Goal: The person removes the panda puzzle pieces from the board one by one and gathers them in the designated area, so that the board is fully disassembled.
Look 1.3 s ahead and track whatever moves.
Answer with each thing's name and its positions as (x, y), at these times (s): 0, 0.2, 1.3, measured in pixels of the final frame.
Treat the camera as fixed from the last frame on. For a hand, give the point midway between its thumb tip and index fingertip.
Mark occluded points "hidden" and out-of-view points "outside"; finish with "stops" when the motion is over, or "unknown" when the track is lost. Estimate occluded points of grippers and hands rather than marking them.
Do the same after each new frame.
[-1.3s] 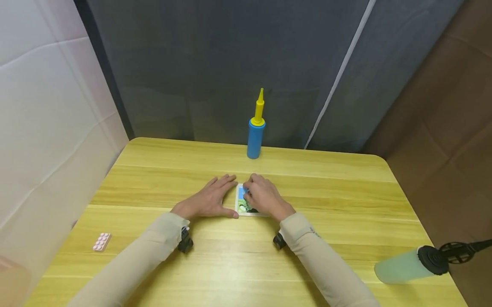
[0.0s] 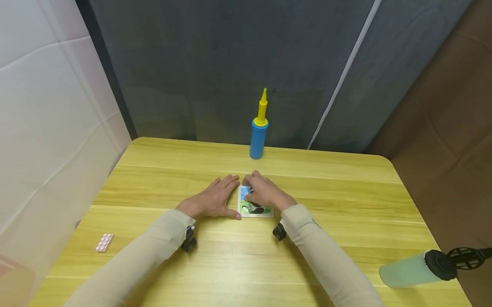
blue sky corner puzzle piece: (245, 190) (245, 190) (252, 182)
right hand: (233, 191) (233, 191) (241, 179)

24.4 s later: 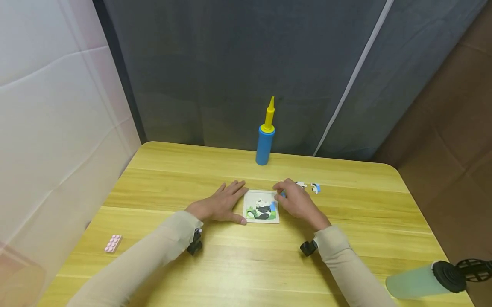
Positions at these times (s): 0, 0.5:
right hand: (264, 192) (252, 202)

